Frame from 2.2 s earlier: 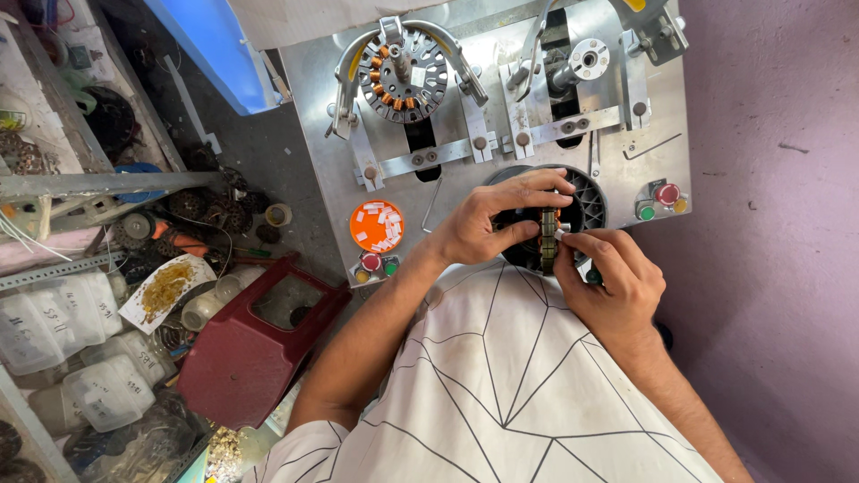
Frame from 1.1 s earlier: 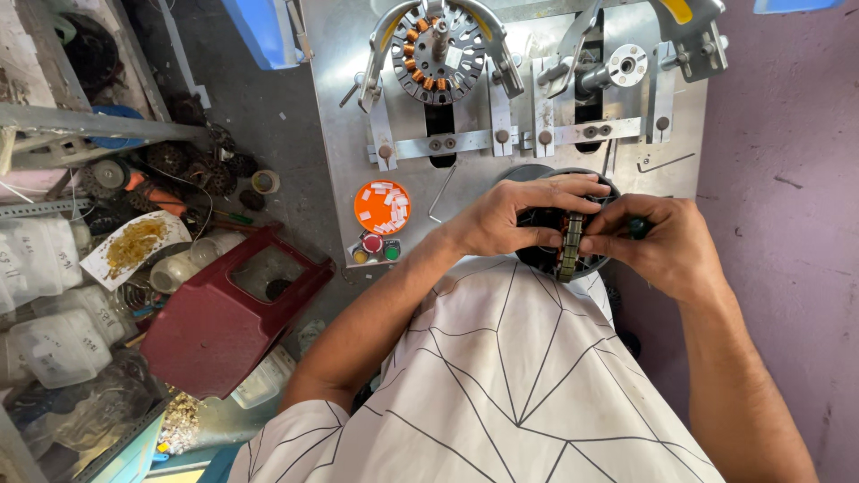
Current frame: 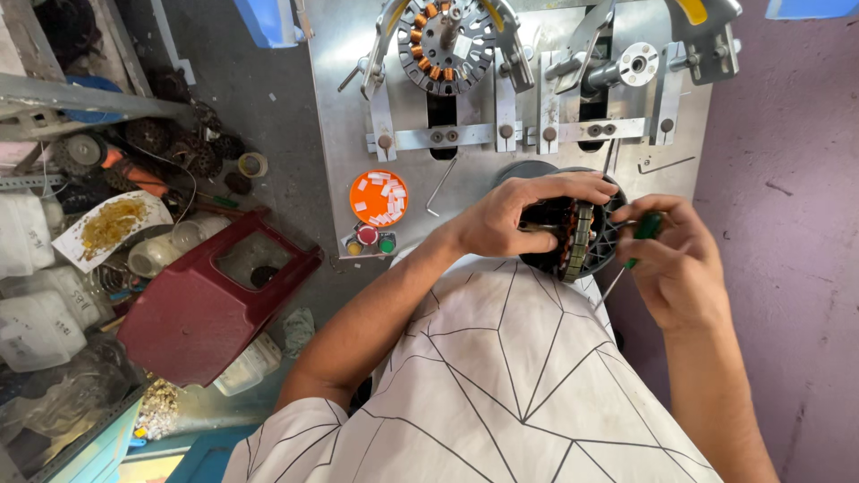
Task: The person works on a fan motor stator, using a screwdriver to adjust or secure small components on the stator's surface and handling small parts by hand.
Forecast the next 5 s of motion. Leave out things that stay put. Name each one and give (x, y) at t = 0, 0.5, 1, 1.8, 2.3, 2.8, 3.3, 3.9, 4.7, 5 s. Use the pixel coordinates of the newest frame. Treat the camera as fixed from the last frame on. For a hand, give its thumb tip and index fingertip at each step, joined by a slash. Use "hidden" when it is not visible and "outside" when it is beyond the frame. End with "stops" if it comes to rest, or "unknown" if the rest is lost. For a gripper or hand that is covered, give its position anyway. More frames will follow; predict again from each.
copper-wound fan stator with shaft: (577, 239) (643, 245) (643, 237) (654, 238) (644, 241) (625, 245) (609, 249) (594, 251) (612, 243) (611, 243)
green-handled screwdriver: (634, 255) (740, 283) (661, 287) (689, 302) (659, 289) (694, 258) (691, 235) (711, 262) (655, 285) (656, 291)
left hand: (548, 242)/(597, 201) (630, 293)/(656, 185) (597, 255)/(654, 179) (619, 274)/(662, 182) (611, 286)/(660, 193) (587, 252)/(636, 202) (572, 245)/(634, 210) (590, 293)/(638, 199) (587, 242)/(620, 216) (588, 244)/(619, 215)
right hand: (623, 244)/(639, 206) (703, 269)/(813, 284) (638, 261)/(695, 295) (651, 273)/(742, 331) (629, 271)/(703, 302) (659, 247)/(757, 243) (649, 239)/(751, 204) (668, 257)/(778, 252) (627, 265)/(699, 285) (630, 265)/(689, 318)

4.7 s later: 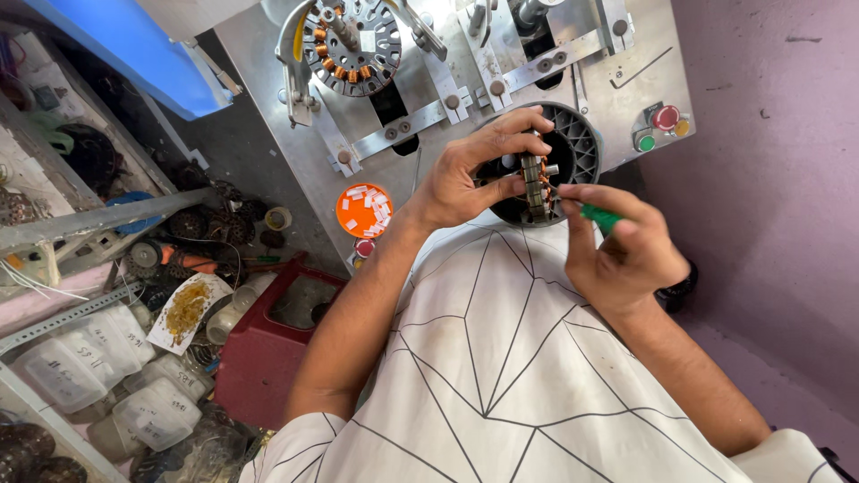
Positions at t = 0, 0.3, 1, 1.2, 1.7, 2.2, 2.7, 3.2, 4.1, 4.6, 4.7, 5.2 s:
copper-wound fan stator with shaft: (536, 184) (532, 185) (528, 191) (531, 194) (511, 186) (511, 186) (511, 186) (522, 187) (523, 194) (525, 197) (524, 197) (521, 188)
green-handled screwdriver: (592, 213) (599, 219) (618, 159) (602, 132) (666, 154) (640, 162) (619, 187) (603, 208) (585, 209) (580, 188) (576, 196) (603, 171)
small white insulation piece: hidden hidden hidden hidden (359, 203) (403, 216) (474, 237) (549, 189) (536, 186) hidden hidden hidden
left hand: (530, 189)/(546, 151) (531, 190)/(544, 150) (525, 182)/(542, 154) (527, 187)/(543, 158) (373, 197)/(364, 195) (356, 227)/(350, 224) (472, 234)/(456, 213) (500, 202)/(517, 139) (519, 201)/(529, 158) (518, 193)/(527, 159) (518, 192)/(529, 158) (513, 190)/(525, 146)
right hand: (570, 200)/(621, 201) (572, 200)/(632, 239) (584, 163)/(657, 137) (577, 149)/(633, 94) (629, 179)/(652, 175) (606, 159)/(652, 123) (484, 245)/(476, 226) (556, 193)/(561, 179) (543, 193)/(546, 184) (551, 200)/(550, 183) (546, 201)/(545, 186) (552, 187)/(550, 170)

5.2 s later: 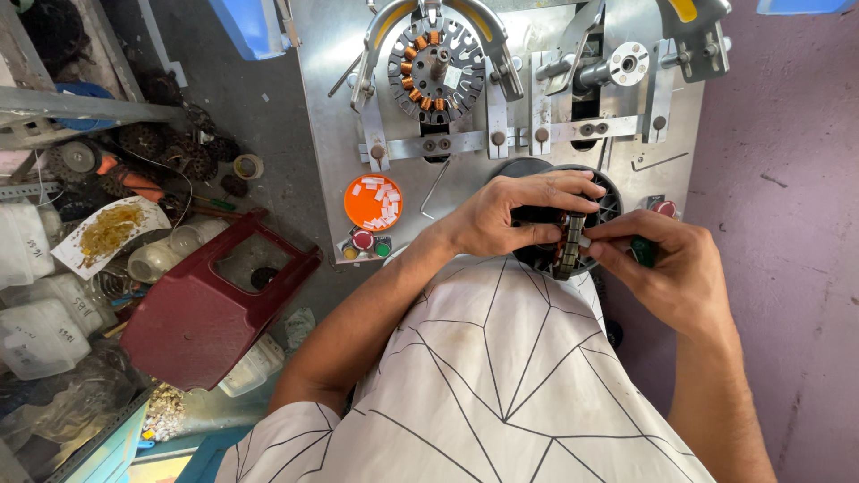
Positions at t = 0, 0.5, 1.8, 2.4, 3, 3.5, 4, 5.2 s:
green-handled screwdriver: (642, 251) (612, 269) (645, 241) (646, 256) (672, 255) (658, 246) (692, 250) (619, 253)
right hand: (590, 249)/(594, 233) (583, 247)/(592, 236) (589, 255)/(596, 239) (595, 258)/(602, 241) (699, 249)/(728, 238) (619, 245)/(697, 231) (660, 244)/(781, 214) (599, 254)/(662, 223)

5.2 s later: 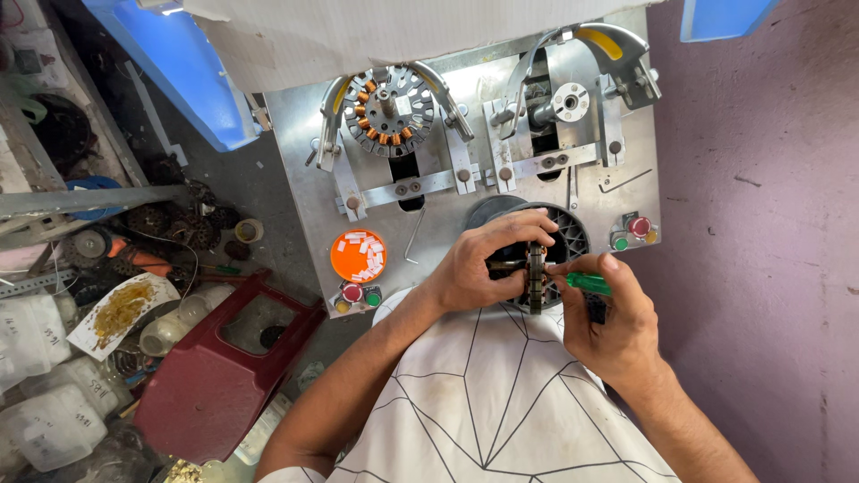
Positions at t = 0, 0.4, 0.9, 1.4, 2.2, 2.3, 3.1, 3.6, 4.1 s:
copper-wound fan stator with shaft: (536, 275) (538, 275) (530, 279) (526, 280) (545, 274) (549, 276) (586, 253) (640, 234) (528, 347)
green-handled screwdriver: (580, 280) (625, 273) (589, 230) (603, 288) (623, 218) (623, 224) hidden hidden hidden
left hand: (527, 274)/(545, 242) (520, 274)/(547, 243) (515, 278)/(543, 244) (506, 296)/(506, 264) (527, 285)/(520, 237) (531, 284)/(525, 242) (572, 268)/(567, 255) (615, 269)/(617, 257) (490, 390)/(494, 374)
right hand: (567, 282)/(606, 250) (598, 270)/(679, 239) (572, 244)/(611, 190) (588, 284)/(640, 280) (612, 228)/(625, 228) (610, 231)/(622, 228) (583, 304)/(606, 242) (634, 266)/(635, 217) (560, 352)/(531, 312)

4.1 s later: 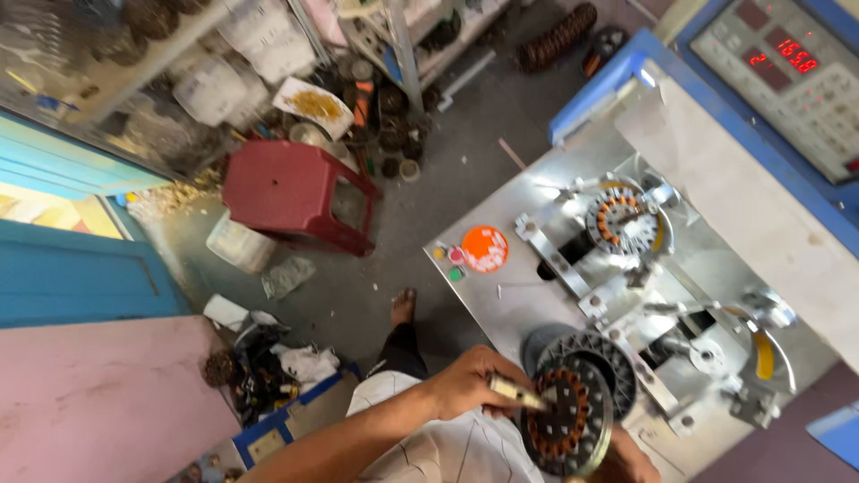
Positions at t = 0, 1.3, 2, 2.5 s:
copper-wound fan stator with shaft: (566, 416) (585, 304) hidden hidden
left hand: (525, 403)/(536, 399) (543, 283)/(571, 281) (570, 305)/(577, 292) (431, 270)/(418, 259)
right hand: (566, 448)/(578, 404) (558, 330)/(605, 306) (680, 311)/(730, 273) (523, 248)/(513, 226)

